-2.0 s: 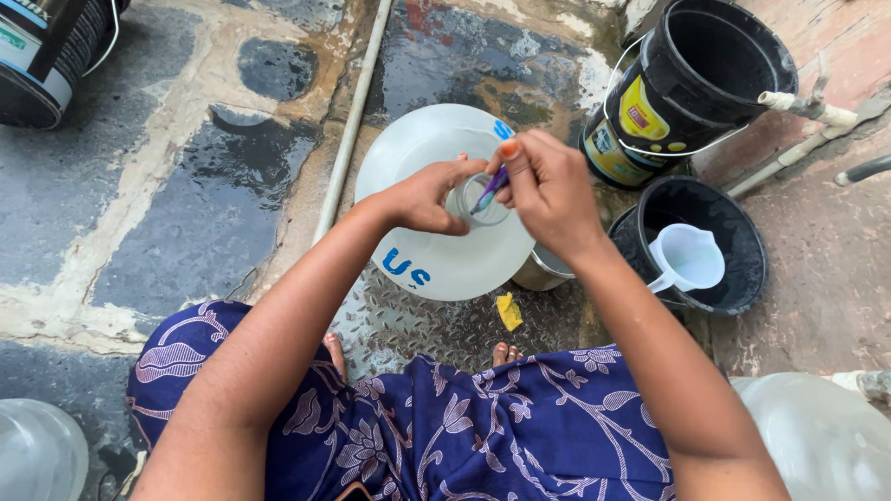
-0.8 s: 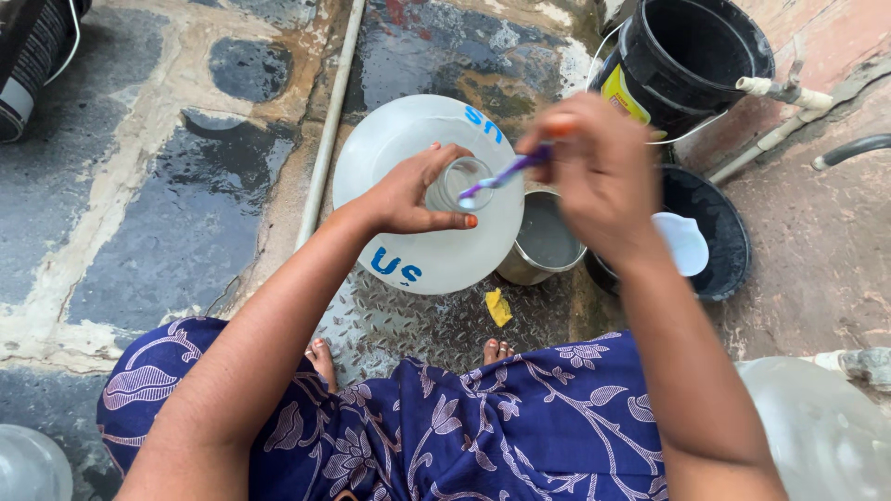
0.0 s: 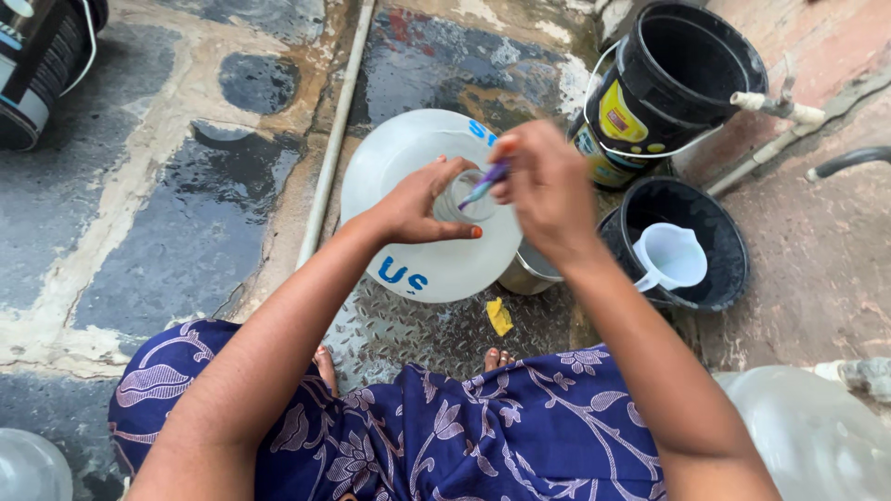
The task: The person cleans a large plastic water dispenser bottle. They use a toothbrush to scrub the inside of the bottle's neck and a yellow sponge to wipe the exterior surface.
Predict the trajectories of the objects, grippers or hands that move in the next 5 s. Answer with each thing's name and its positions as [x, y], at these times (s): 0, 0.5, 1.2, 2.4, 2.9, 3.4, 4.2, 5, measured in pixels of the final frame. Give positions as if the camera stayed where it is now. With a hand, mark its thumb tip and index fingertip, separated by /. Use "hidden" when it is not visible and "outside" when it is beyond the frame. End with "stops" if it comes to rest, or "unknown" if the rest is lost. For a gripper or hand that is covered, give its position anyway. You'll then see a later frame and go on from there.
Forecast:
large translucent water bottle marked US: [433, 207] [430, 212] [431, 208] [432, 215] [434, 229] [430, 216] stops
purple and teal toothbrush: [486, 182] [484, 188] [482, 188] [477, 201] [474, 203] [477, 195] [503, 196] [495, 193]
left hand: [476, 236]/[474, 172] [476, 240]/[474, 181] [478, 235]/[464, 154] [467, 229]/[461, 163] [455, 253]/[481, 190] [470, 229]/[456, 159] [452, 241]/[477, 183] [449, 238]/[477, 183]
right hand: [512, 134]/[500, 152] [513, 143]/[496, 165] [509, 156]/[493, 176] [492, 156]/[485, 179] [486, 154]/[478, 181] [490, 147]/[480, 175] [565, 147]/[548, 162] [549, 134]/[528, 159]

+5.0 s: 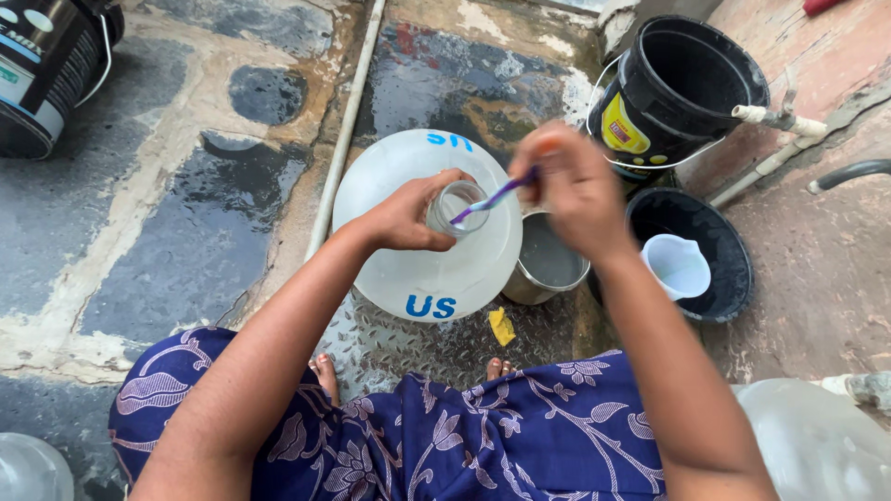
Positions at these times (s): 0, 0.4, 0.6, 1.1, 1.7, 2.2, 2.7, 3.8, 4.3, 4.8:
purple and teal toothbrush: [491, 199] [477, 206] [508, 201] [500, 208] [498, 211] [492, 212] [489, 216] [493, 219] [468, 223] [468, 221]
left hand: [449, 244]/[476, 190] [450, 244]/[473, 194] [448, 243]/[475, 190] [450, 248]/[478, 197] [463, 251]/[478, 191] [476, 251]/[469, 173] [442, 261]/[475, 203] [437, 253]/[482, 208] [470, 241]/[462, 178] [432, 256]/[468, 204]
right hand: [543, 141]/[524, 165] [479, 159]/[476, 190] [590, 155]/[553, 194] [550, 163]/[527, 194] [530, 180]/[528, 209] [513, 198]/[520, 221] [514, 163]/[511, 199] [516, 175]/[521, 209] [466, 181]/[476, 198] [496, 173]/[489, 194]

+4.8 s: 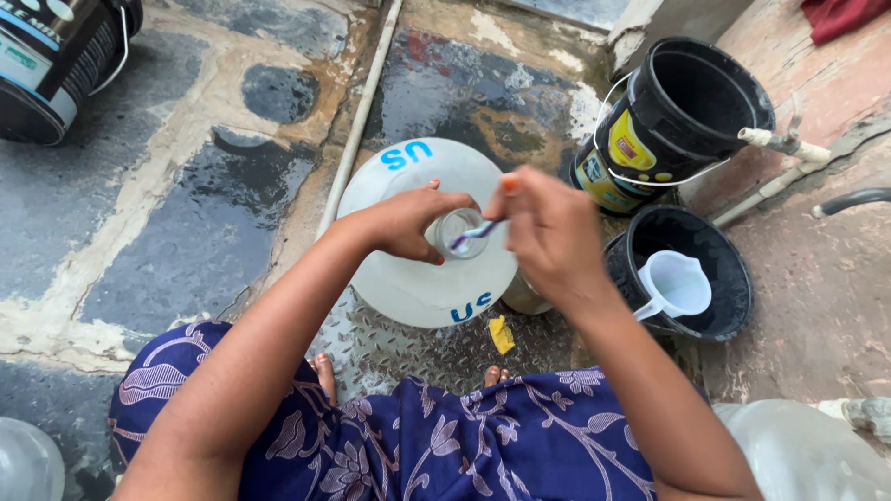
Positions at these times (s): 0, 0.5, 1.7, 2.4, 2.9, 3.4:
purple and teal toothbrush: [479, 231] [472, 230] [503, 230] [466, 230] hidden hidden
left hand: [437, 264]/[475, 214] [437, 261]/[474, 211] [447, 266]/[477, 210] [447, 258]/[481, 198] [460, 270]/[471, 206] [444, 270]/[469, 219]
right hand: [509, 186]/[500, 206] [504, 199]/[496, 206] [549, 193]/[541, 219] [457, 200]/[477, 209] [452, 209]/[469, 210] [449, 214]/[466, 215]

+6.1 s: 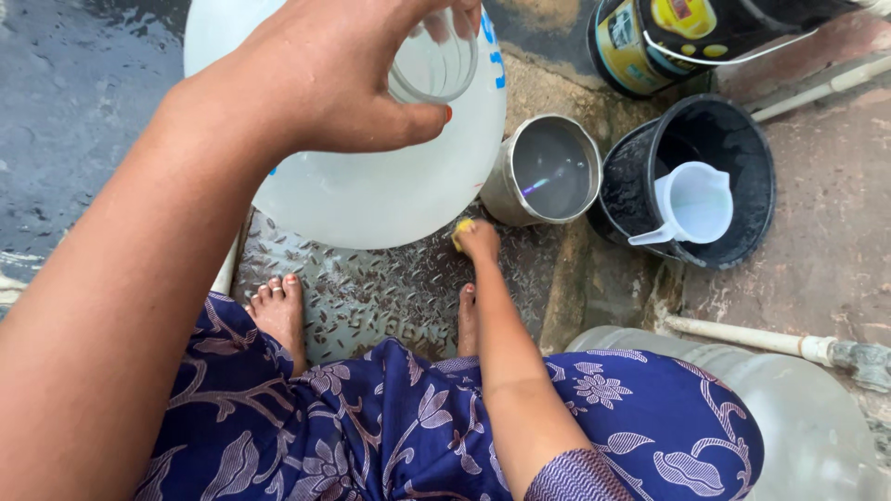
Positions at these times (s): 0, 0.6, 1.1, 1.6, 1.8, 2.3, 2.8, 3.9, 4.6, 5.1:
large translucent water bottle marked US: [355, 132] [312, 109] [338, 143] [331, 164] [344, 186] [353, 182] [322, 115] [297, 114] [309, 116] [317, 109]
yellow sponge: [462, 231] [463, 80] [484, 27] [418, 71] [430, 17] [447, 1] [403, 129] [429, 91] [405, 86] [386, 82]
left hand: [434, 116]/[467, 16] [398, 69]/[369, 0] [379, 103]/[369, 58] [345, 39]/[325, 33] [399, 58]/[373, 42] [347, 23]/outside outside outside outside outside
right hand: [456, 231]/[467, 228] [426, 125]/[462, 80] [489, 68]/[485, 38] [393, 141]/[372, 91] [401, 92]/[412, 17] [453, 13]/[436, 4] [359, 232]/[414, 145] [474, 160]/[436, 90] [520, 185]/[459, 175] [431, 161]/[422, 73]

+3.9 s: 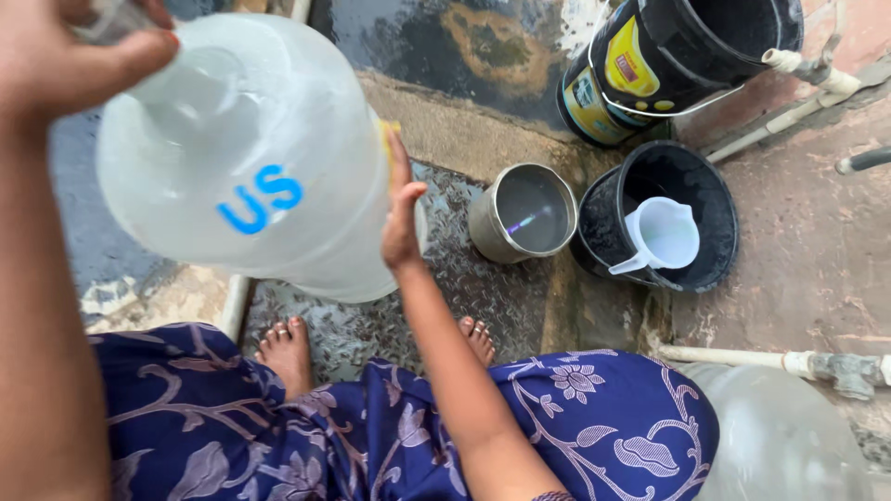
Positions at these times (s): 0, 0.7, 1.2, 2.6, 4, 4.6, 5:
large translucent water bottle marked US: [267, 160] [285, 166] [294, 161] [309, 147] [334, 143] [341, 174] [315, 171]
yellow sponge: [390, 141] [367, 136] [349, 133] [346, 176] [289, 213] [287, 194] [384, 121]
left hand: [163, 47]/[157, 30] [148, 56]/[126, 36] [147, 65]/[105, 49] [145, 62]/[94, 40] [242, 53]/[196, 29] [272, 90]/[248, 59] [210, 86]/[181, 62]
right hand: [422, 191]/[394, 139] [495, 224]/[441, 220] [378, 191]/[375, 124] [317, 251]/[351, 173] [240, 288]/[260, 212] [217, 287]/[250, 190] [358, 175]/[397, 104]

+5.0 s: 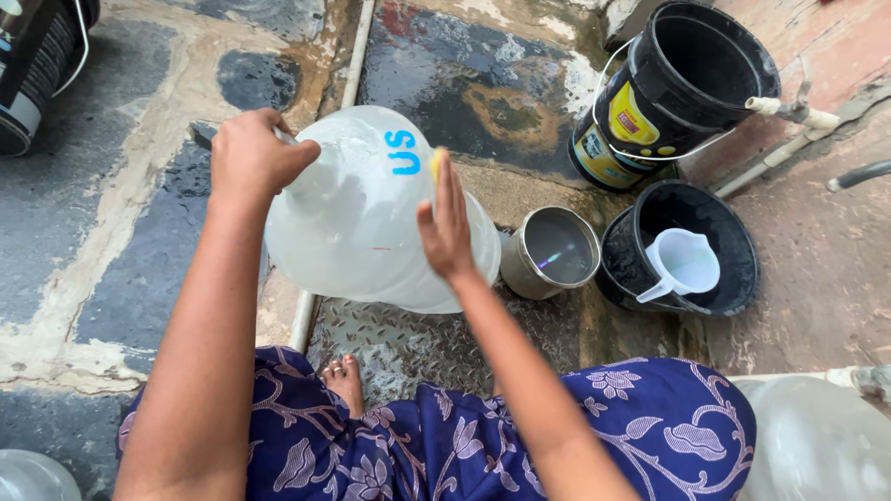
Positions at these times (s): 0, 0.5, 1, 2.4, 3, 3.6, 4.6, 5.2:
large translucent water bottle marked US: [379, 212] [369, 215] [368, 207] [361, 198] [359, 208] [348, 208] [373, 219] [378, 218]
yellow sponge: [437, 167] [441, 181] [436, 206] [438, 206] [496, 247] [486, 225] [427, 173] [418, 186]
left hand: [305, 152]/[282, 137] [288, 149]/[268, 133] [282, 150]/[266, 132] [258, 140]/[230, 134] [251, 136]/[211, 129] [232, 140]/[202, 142] [306, 179]/[283, 143] [322, 166]/[298, 143]
right hand: [420, 208]/[444, 154] [457, 200]/[447, 168] [420, 246]/[438, 195] [423, 241]/[444, 201] [523, 246]/[504, 245] [483, 224]/[493, 221] [435, 200]/[431, 161] [403, 230]/[422, 181]

